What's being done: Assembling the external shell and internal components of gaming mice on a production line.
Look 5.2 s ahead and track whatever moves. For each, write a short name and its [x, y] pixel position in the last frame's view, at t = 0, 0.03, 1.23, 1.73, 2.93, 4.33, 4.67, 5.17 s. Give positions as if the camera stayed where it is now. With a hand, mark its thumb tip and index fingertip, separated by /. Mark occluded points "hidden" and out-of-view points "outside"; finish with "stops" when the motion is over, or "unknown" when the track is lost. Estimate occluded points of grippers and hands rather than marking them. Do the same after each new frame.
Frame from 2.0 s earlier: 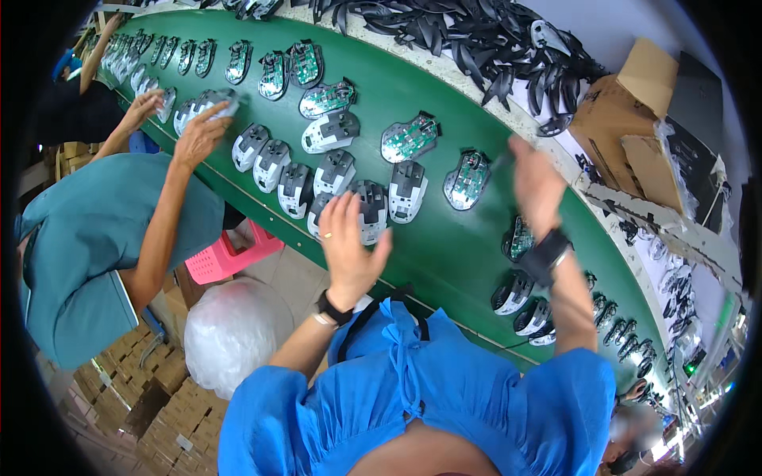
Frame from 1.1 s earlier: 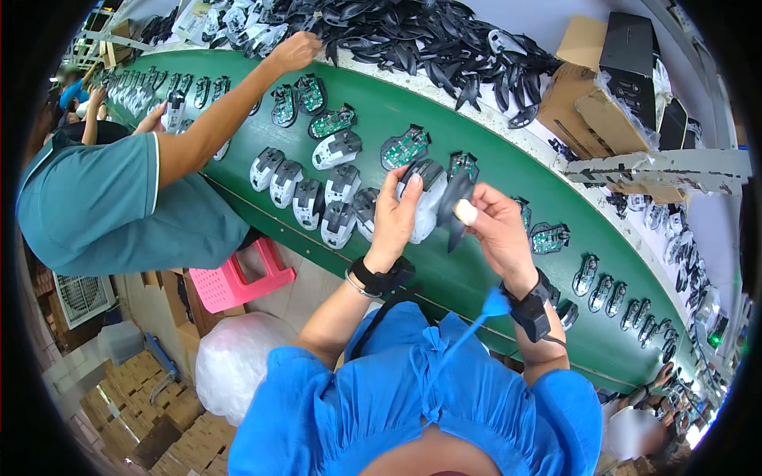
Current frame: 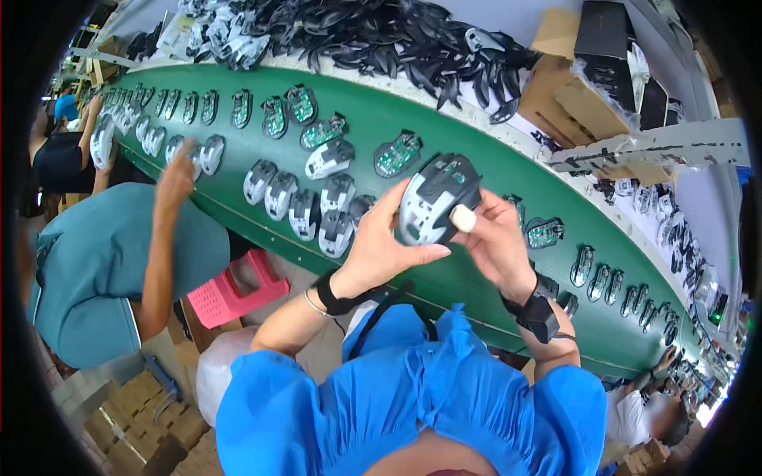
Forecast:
grey and black mouse shell: [436, 200] [439, 191] [443, 213] [454, 376] [466, 257] stops
grey and black mouse shell: [361, 209] [361, 209] [361, 209] [361, 209] [382, 199] [397, 199] [377, 192] [379, 179]
curved black side panel: [463, 209] [465, 201] [467, 232] hidden hidden hidden hidden hidden
curved black side panel: hidden hidden hidden hidden [490, 105] [436, 218] [422, 208] [430, 184]
left hand: [440, 235]/[414, 163] [440, 237]/[413, 161] [438, 261]/[418, 195] [425, 374]/[435, 314] [393, 230]/[398, 208] [393, 195]/[402, 182] [385, 191]/[387, 173] [420, 230]/[394, 174]
right hand: [456, 202]/[448, 178] [459, 198]/[449, 174] [447, 256]/[451, 220] [450, 387]/[446, 331] [481, 105]/[498, 103] [439, 219]/[452, 214] [424, 209]/[435, 203] [423, 193]/[418, 170]

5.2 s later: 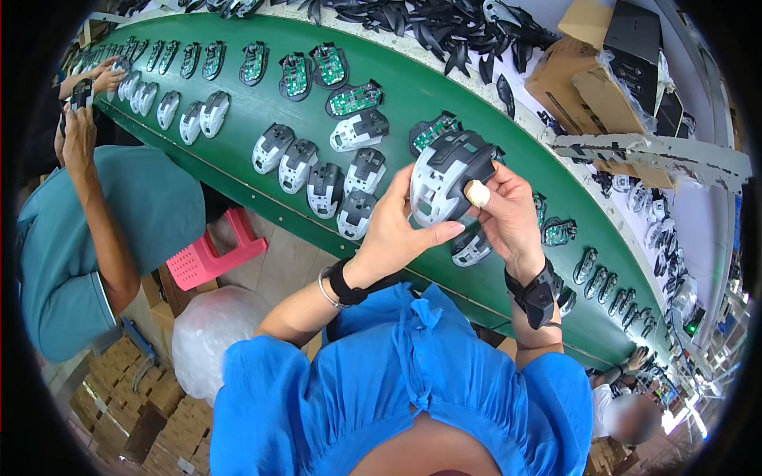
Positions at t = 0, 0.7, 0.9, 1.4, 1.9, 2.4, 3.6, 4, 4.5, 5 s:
grey and black mouse shell: [448, 178] [438, 346] [453, 274] [410, 185] [454, 225] [405, 174] [411, 234] [408, 269] [402, 293] [450, 245]
curved black side panel: [506, 95] [506, 95] [506, 95] [502, 86] [488, 161] [493, 190] [414, 247] [412, 281] hidden hidden
left hand: [460, 226]/[433, 163] [417, 374]/[428, 307] [427, 312]/[443, 240] [411, 189]/[422, 177] [425, 246]/[462, 196] [410, 196]/[400, 148] [424, 274]/[417, 203] [407, 293]/[408, 254] [384, 318]/[403, 282] [379, 252]/[400, 239]
right hand: [468, 190]/[461, 163] [438, 380]/[433, 310] [448, 314]/[452, 243] [490, 104]/[508, 86] [495, 187]/[482, 162] [482, 216]/[488, 187] [432, 255]/[425, 196] [432, 261]/[423, 245] [394, 312]/[405, 282] [451, 211]/[480, 191]

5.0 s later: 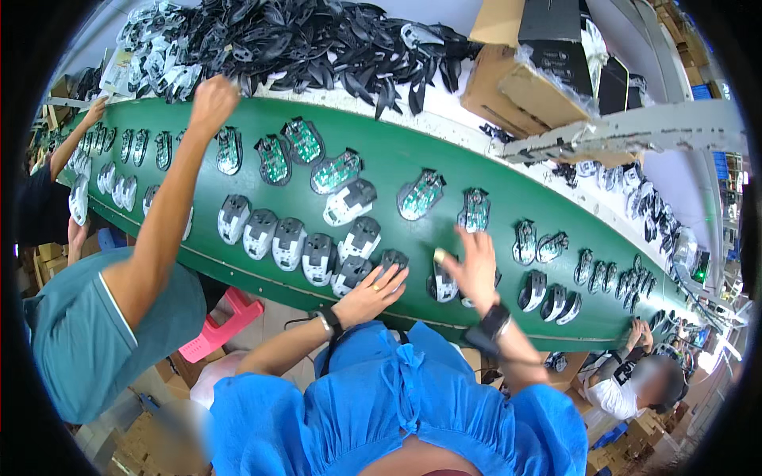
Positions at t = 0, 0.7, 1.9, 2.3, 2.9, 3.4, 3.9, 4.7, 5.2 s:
grey and black mouse shell: [392, 265] [399, 289] [364, 264] [369, 251] [366, 407] [322, 247] [314, 245] [350, 226] [349, 253]
curved black side panel: hidden [426, 255] [388, 257] [394, 247] hidden hidden hidden hidden hidden
curved black side panel: hidden hidden hidden hidden hidden hidden [425, 40] [369, 225] [358, 257]
left hand: [386, 301]/[402, 285] [396, 303]/[414, 285] [352, 242]/[362, 236] [388, 283]/[364, 234] [379, 413]/[383, 367] [311, 229]/[338, 218] [316, 239]/[332, 222] [314, 203]/[338, 185] [316, 225]/[349, 210]
right hand: [442, 252]/[465, 226] [437, 252]/[432, 248] [390, 255]/[400, 247] [389, 252]/[393, 239] [388, 426]/[373, 378] [340, 207]/[330, 174] [425, 48]/[432, 41] [373, 233]/[383, 213] [364, 263]/[382, 232]

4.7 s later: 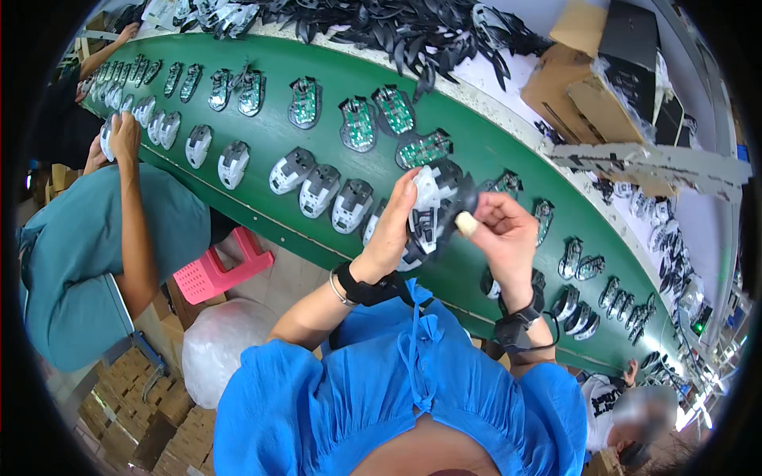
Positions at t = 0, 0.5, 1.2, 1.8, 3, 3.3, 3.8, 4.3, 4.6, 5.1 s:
grey and black mouse shell: [432, 208] [428, 235] [425, 230] [424, 250] [405, 308] [412, 306] [475, 260] stops
grey and black mouse shell: [431, 221] [431, 221] [431, 221] [431, 221] [431, 221] [431, 221] [431, 229] [369, 171] [369, 171] [379, 185]
grey and black mouse shell: [407, 252] [407, 252] [407, 252] [407, 252] [407, 252] [407, 252] [400, 264] [343, 221] [347, 220] [328, 237]
grey and black mouse shell: [376, 224] [376, 224] [376, 224] [376, 224] [376, 224] [376, 224] [370, 225] [320, 196] [322, 196] [319, 204]
curved black side panel: [457, 212] [437, 239] [436, 234] [432, 253] [402, 315] hidden hidden hidden hidden hidden
curved black side panel: hidden hidden hidden hidden hidden hidden hidden hidden [475, 51] [477, 158]
left hand: [403, 179]/[419, 166] [405, 201]/[426, 192] [424, 218]/[428, 203] [420, 250]/[426, 227] [395, 333]/[396, 292] [390, 327]/[409, 287] [391, 280]/[404, 244] [344, 243]/[349, 198] [364, 230]/[349, 186] [395, 200]/[364, 165]
right hand: [461, 220]/[471, 203] [441, 246]/[465, 220] [441, 246]/[460, 236] [437, 260]/[454, 259] [406, 315]/[409, 282] [408, 321]/[417, 290] [449, 253]/[434, 222] [430, 123]/[432, 97] [477, 64]/[486, 58] [477, 170]/[480, 164]

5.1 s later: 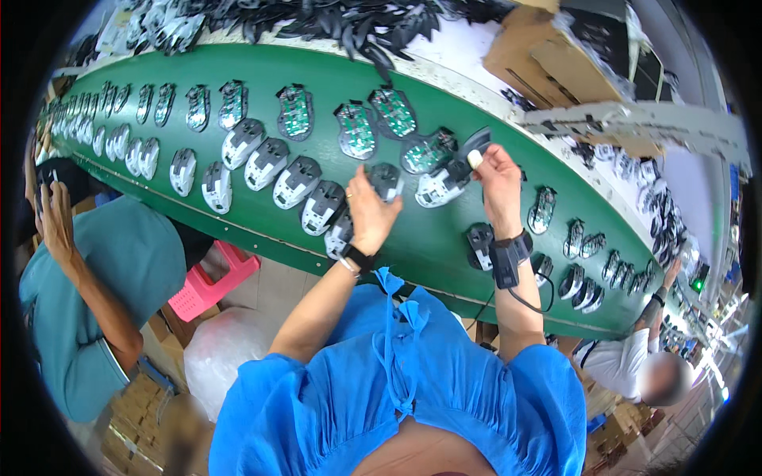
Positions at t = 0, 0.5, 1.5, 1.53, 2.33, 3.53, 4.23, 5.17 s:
grey and black mouse shell: [383, 183] [385, 227] [372, 221] [373, 222] [343, 413] [311, 164] [390, 264] [334, 208]
curved black side panel: [475, 145] [415, 209] [410, 205] [411, 206] hidden hidden hidden hidden
curved black side panel: hidden hidden hidden hidden hidden [357, 108] [462, 156] [371, 215]
left hand: [395, 195]/[361, 164] [375, 180]/[380, 169] [401, 246]/[382, 186] [402, 246]/[382, 185] [359, 380]/[356, 328] [325, 223]/[359, 139] [388, 276]/[400, 196] [349, 200]/[344, 162]
right hand: [475, 157]/[478, 150] [417, 216]/[435, 218] [401, 218]/[395, 198] [402, 220]/[397, 198] [375, 407]/[352, 349] [390, 137]/[379, 120] [467, 179]/[469, 170] [379, 231]/[390, 233]

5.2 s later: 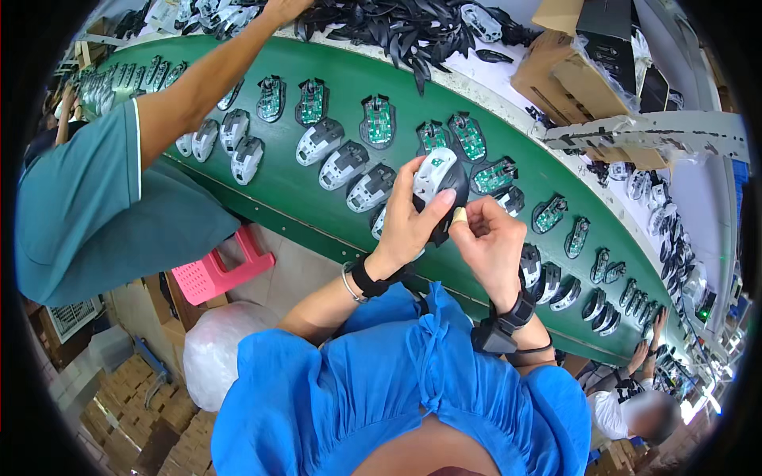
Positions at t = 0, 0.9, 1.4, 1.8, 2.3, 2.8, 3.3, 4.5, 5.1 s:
grey and black mouse shell: [438, 184] [416, 275] [407, 303] [501, 265] [499, 270] [499, 270] [499, 270] hidden hidden
grey and black mouse shell: [409, 247] [409, 247] [409, 247] [407, 233] [404, 217] [406, 218] [406, 226] [389, 151] [387, 148]
grey and black mouse shell: [382, 223] [382, 223] [382, 223] [396, 213] [369, 201] [367, 212] [367, 212] [367, 212] hidden
grey and black mouse shell: [508, 201] [508, 201] [508, 201] [508, 201] [500, 221] hidden hidden hidden hidden
curved black side panel: [450, 202] [404, 298] hidden hidden hidden hidden hidden hidden hidden
curved black side panel: hidden hidden hidden hidden hidden [484, 63] [468, 98] [406, 151] [405, 138]
left hand: [437, 187]/[427, 160] [412, 288]/[412, 256] [391, 328]/[392, 299] [414, 279]/[439, 244] [411, 237]/[413, 199] [358, 239]/[360, 215] [412, 248]/[396, 202] [377, 136]/[381, 136] [377, 140]/[379, 131]
right hand: [456, 216]/[463, 219] [437, 280]/[427, 261] [402, 322]/[407, 288] [485, 272]/[520, 270] [495, 226]/[518, 207] [485, 71]/[490, 47] [464, 101]/[462, 90] [402, 158]/[410, 160] [394, 150]/[391, 138]

